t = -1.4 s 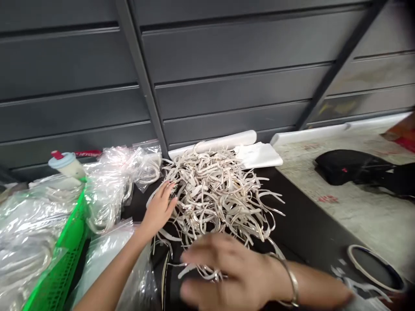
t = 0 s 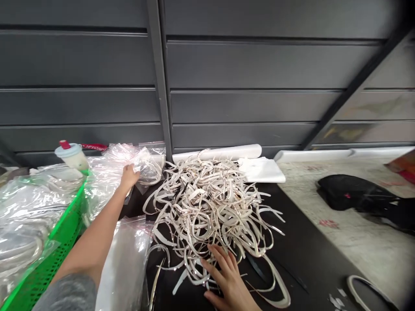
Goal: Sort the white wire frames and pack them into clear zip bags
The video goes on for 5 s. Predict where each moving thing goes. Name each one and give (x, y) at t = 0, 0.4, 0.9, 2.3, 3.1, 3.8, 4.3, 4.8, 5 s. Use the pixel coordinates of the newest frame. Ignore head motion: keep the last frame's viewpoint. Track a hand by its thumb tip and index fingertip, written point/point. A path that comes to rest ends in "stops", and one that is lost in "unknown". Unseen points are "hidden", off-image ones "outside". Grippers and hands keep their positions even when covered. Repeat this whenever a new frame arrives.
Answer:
bunch of white wire frames: hidden hidden hidden (150, 185) (153, 184) (181, 199) (186, 203) (108, 153) (101, 156)
left hand: (142, 171)/(139, 163) (157, 179)/(159, 173) (128, 202)/(139, 197) (151, 189)/(156, 197) (154, 187)/(161, 190) (179, 203)/(183, 205) (186, 212)/(187, 216) (95, 158)/(94, 158) (90, 155)/(90, 160)
right hand: (212, 286)/(201, 261) (220, 214)/(212, 203) (188, 162)/(187, 158) (192, 179)/(190, 180) (203, 170)/(200, 173) (200, 200)/(199, 201) (196, 220)/(194, 209) (218, 184)/(211, 181) (210, 182)/(208, 178)

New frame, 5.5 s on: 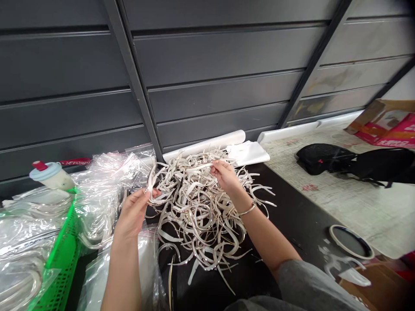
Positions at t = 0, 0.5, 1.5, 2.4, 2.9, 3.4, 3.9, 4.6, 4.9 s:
bunch of white wire frames: (152, 186) (192, 199) (156, 196) (158, 197) (174, 195) (176, 192) (173, 192) (160, 186) (161, 186)
left hand: (152, 192)/(154, 194) (188, 204)/(193, 208) (145, 192)/(153, 184) (149, 193)/(158, 183) (171, 193)/(176, 187) (178, 195)/(180, 188) (178, 198)/(175, 189) (167, 196)/(165, 187) (168, 196)/(166, 188)
right hand: (212, 161)/(211, 171) (201, 183)/(208, 193) (219, 173)/(216, 174) (205, 200)/(211, 200) (217, 177)/(227, 188) (195, 192)/(194, 197) (189, 196)/(189, 202) unknown

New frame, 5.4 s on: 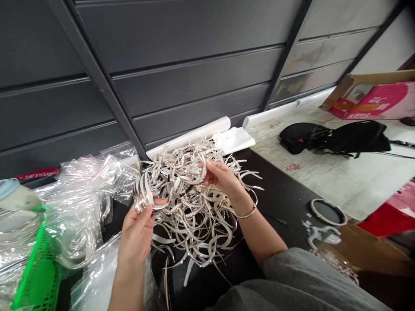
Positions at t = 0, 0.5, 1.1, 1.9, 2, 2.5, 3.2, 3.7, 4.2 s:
bunch of white wire frames: (145, 194) (139, 195) (146, 198) (161, 199) (164, 199) (167, 203) (161, 214) (133, 273) hidden
left hand: (152, 204)/(152, 194) (148, 206)/(149, 196) (154, 207)/(156, 199) (167, 205)/(168, 195) (168, 206)/(169, 197) (182, 222)/(185, 212) (75, 253)/(83, 239) outside (129, 274)/(121, 268)
right hand: (205, 162)/(200, 168) (232, 178)/(231, 182) (220, 181)/(215, 182) (195, 204)/(194, 206) (188, 207)/(187, 209) (181, 228)/(169, 205) (150, 245)/(143, 248) (146, 291)/(147, 294) unknown

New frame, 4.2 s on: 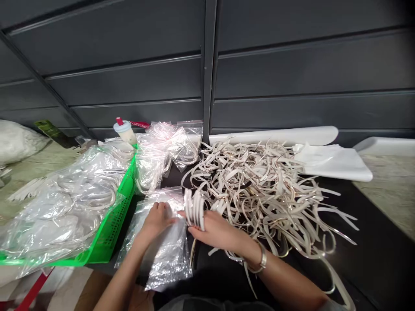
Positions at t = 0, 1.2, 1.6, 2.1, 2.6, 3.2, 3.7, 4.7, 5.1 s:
bunch of white wire frames: hidden (218, 198) (221, 196) (219, 200) (237, 190) (289, 195) (262, 215) (216, 210) (226, 226)
clear zip bag: (165, 242) (185, 207) (192, 204) (193, 205) (204, 208) (236, 213) (224, 209) (217, 207) (219, 217)
left hand: (174, 216)/(169, 209) (201, 211)/(200, 217) (198, 211)/(197, 220) (203, 212)/(200, 220) (188, 208)/(186, 199) (200, 198)/(202, 196) (211, 197)/(214, 191) (196, 193)/(199, 190) (186, 196)/(185, 194)

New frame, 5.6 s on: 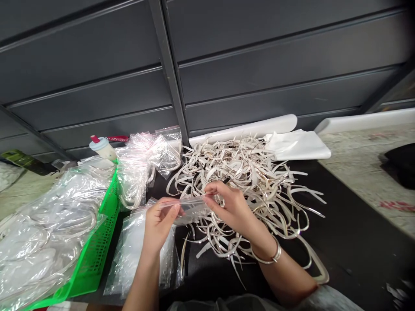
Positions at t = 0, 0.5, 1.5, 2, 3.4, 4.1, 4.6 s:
bunch of white wire frames: (193, 215) (195, 216) (142, 178) hidden hidden hidden hidden
clear zip bag: (191, 211) (192, 213) (139, 171) (141, 158) (137, 159) stops
tangled pile of white wire frames: (235, 183) (235, 183) (235, 183) (235, 183) (237, 191) (236, 188) (237, 182)
left hand: (178, 205)/(180, 205) (181, 205)/(181, 205) (148, 148)/(147, 150) (155, 142)/(153, 138) (228, 166)/(224, 155) (203, 223)/(201, 189) (207, 217)/(205, 183)
right hand: (205, 198)/(202, 197) (212, 196)/(211, 202) (234, 189)/(225, 190) (240, 188)/(232, 189) (282, 179)/(279, 178) (239, 256)/(219, 232) (247, 233)/(230, 217)

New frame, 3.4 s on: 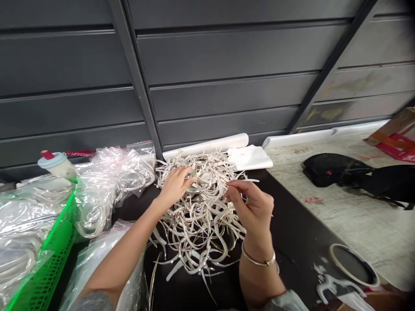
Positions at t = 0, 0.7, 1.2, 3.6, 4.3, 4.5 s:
tangled pile of white wire frames: (204, 203) (205, 199) (205, 194) hidden (196, 204) (197, 196)
left hand: (194, 179)/(192, 169) (175, 241)/(172, 205) (178, 233)/(176, 197) (154, 203)/(160, 201) (156, 203)/(160, 201) (151, 202)/(155, 197)
right hand: (229, 189)/(227, 188) (208, 271)/(189, 248) (215, 244)/(199, 230) unknown

